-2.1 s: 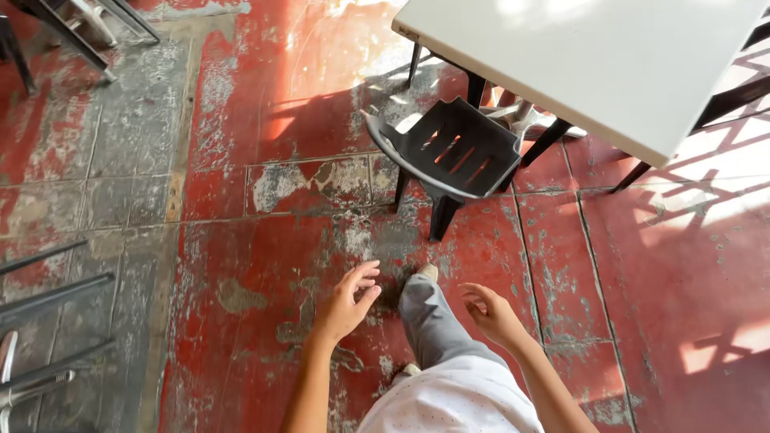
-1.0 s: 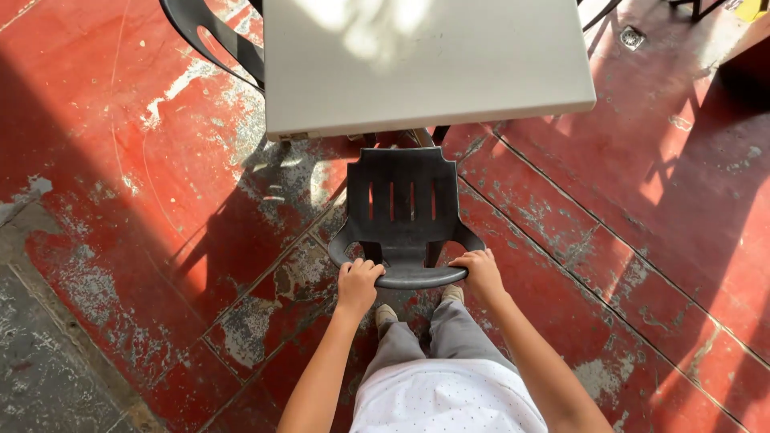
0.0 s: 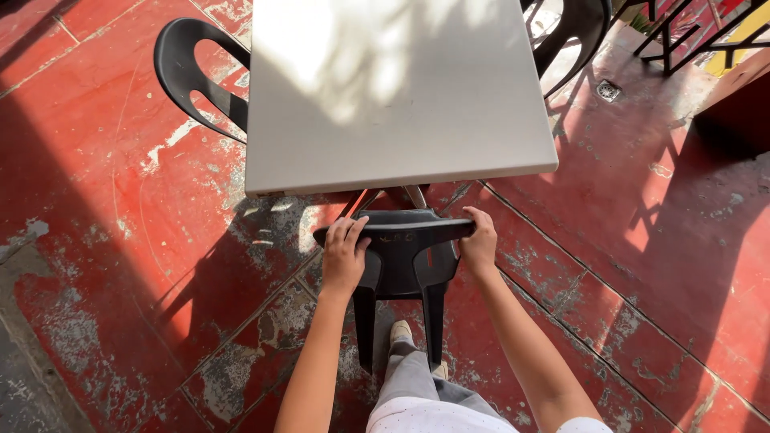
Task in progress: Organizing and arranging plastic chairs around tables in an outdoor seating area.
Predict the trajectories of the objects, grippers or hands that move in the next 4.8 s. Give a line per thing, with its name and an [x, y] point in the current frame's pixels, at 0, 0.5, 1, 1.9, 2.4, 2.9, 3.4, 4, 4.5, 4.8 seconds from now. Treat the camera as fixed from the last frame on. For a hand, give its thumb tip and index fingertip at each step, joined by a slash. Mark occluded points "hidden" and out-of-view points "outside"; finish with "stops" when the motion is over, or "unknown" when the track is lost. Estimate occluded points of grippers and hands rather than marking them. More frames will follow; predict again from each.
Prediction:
black plastic chair: [397, 255] [395, 214] [395, 214] hidden hidden hidden hidden hidden hidden hidden
left hand: [369, 239]/[364, 218] [368, 211]/[351, 182] outside/[280, 423] outside outside outside outside outside outside outside
right hand: [467, 229]/[466, 207] [430, 241]/[446, 224] [340, 359]/[331, 347] outside outside outside outside outside outside outside

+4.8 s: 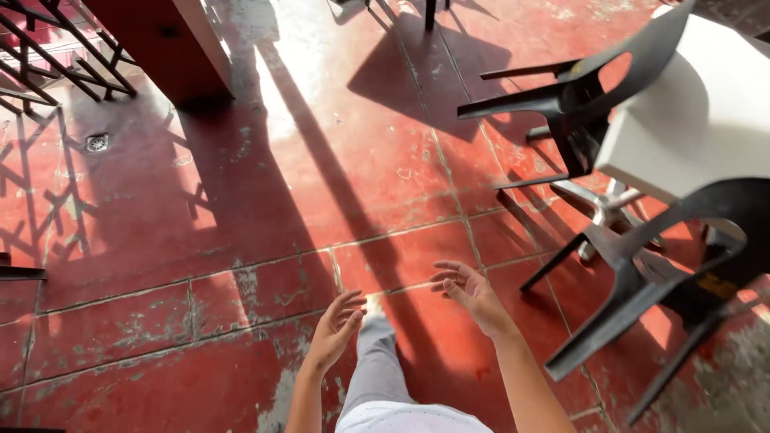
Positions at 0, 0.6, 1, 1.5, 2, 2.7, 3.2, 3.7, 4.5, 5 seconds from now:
black plastic chair with yellow W: [430, 12] [430, 12] [430, 12] [430, 12] [430, 12] outside outside outside outside outside
left hand: [361, 312]/[360, 291] [395, 34]/[395, 27] outside outside outside outside outside outside outside outside
right hand: [445, 282]/[437, 266] [460, 48]/[456, 47] outside outside outside outside outside outside outside outside

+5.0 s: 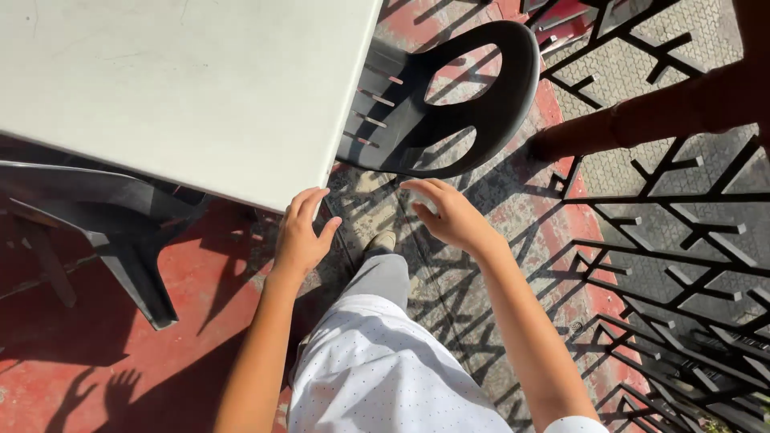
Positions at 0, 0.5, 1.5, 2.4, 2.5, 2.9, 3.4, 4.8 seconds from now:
dark gray plastic chair: [427, 108] [427, 108] [381, 109] [406, 84] [398, 72] [400, 52] stops
left hand: [339, 213]/[326, 183] [453, 144]/[425, 119] [488, 126]/[485, 113] [392, 68]/[378, 29] [404, 38]/outside outside outside outside
right hand: [412, 211]/[401, 189] [486, 77]/[458, 74] [519, 50]/[502, 56] outside outside outside outside outside

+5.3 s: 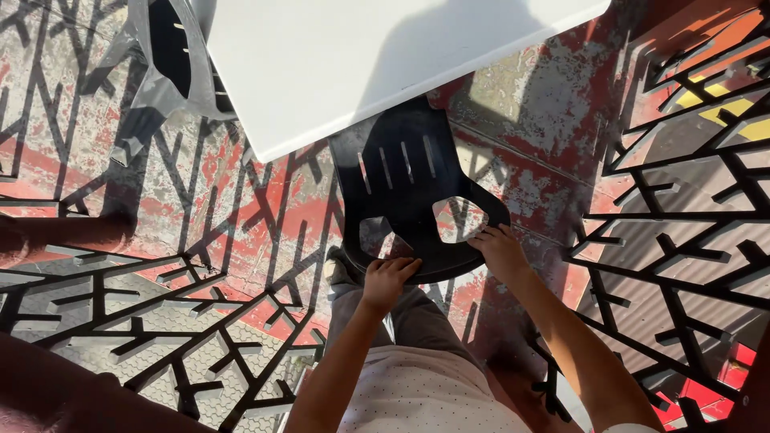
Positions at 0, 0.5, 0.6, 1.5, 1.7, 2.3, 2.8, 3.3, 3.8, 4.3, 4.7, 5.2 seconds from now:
black plastic chair: [409, 192] [446, 182] [442, 163] [410, 111] [407, 114] [407, 114] hidden hidden hidden hidden hidden hidden
left hand: [399, 271]/[418, 257] [452, 248]/[477, 224] [451, 217]/[475, 190] [370, 109]/[343, 55] [364, 113]/[330, 61] [172, 148]/[124, 129] outside outside outside outside outside outside
right hand: [486, 248]/[470, 240] [540, 208]/[532, 204] [552, 170]/[533, 163] [445, 101]/[479, 29] [449, 104]/[489, 38] [210, 99]/[186, 51] outside outside outside outside outside outside

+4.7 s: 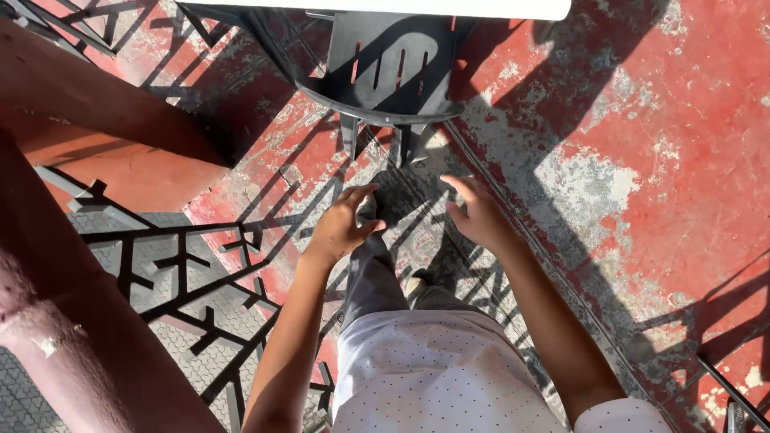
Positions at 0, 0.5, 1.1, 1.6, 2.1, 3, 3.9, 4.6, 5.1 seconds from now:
scuffed gray plastic chair: [385, 72] [387, 99] [369, 82] [372, 37] stops
black plastic chair: [247, 30] [247, 30] [247, 30] [247, 30] [247, 30] [247, 30] [247, 30] outside outside
left hand: [384, 227]/[376, 186] [334, 125]/[339, 123] [318, 59]/[325, 52] [300, 59]/[298, 8] [254, 109]/[252, 70] outside outside outside outside
right hand: [446, 203]/[443, 176] [431, 145]/[426, 132] [439, 80]/[433, 68] [399, 82]/[408, 43] [341, 143]/[348, 118] outside outside outside outside

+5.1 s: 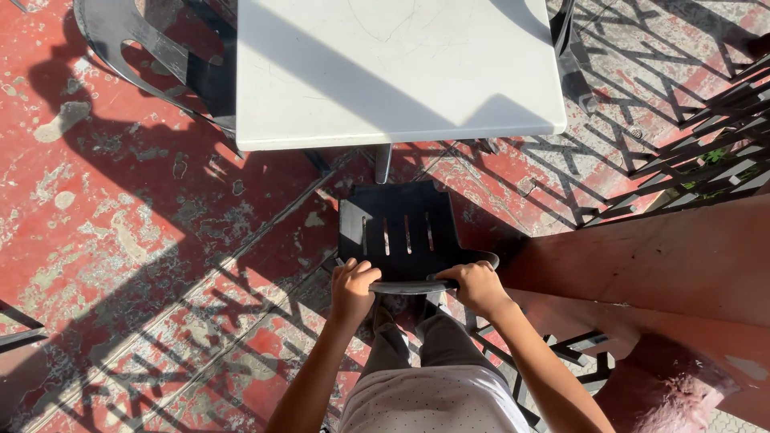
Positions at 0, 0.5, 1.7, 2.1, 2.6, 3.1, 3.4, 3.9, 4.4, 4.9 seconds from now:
black plastic chair: [403, 247] [406, 224] [382, 193] stops
dark plastic chair: [174, 60] [174, 60] [174, 60] [174, 60] [174, 60] [174, 60] [186, 28] [181, 18] outside outside
left hand: [366, 284]/[375, 280] [364, 186]/[373, 177] [224, 244]/[211, 222] [65, 281]/[68, 263] [48, 146]/[58, 133] outside outside outside outside outside
right hand: [460, 283]/[435, 276] [460, 189]/[447, 178] [280, 218]/[268, 182] [156, 248]/[160, 215] [125, 147]/[127, 117] [74, 51]/[83, 17] [106, 61]/[126, 42] [90, 50]/[109, 29] outside [229, 0]/outside

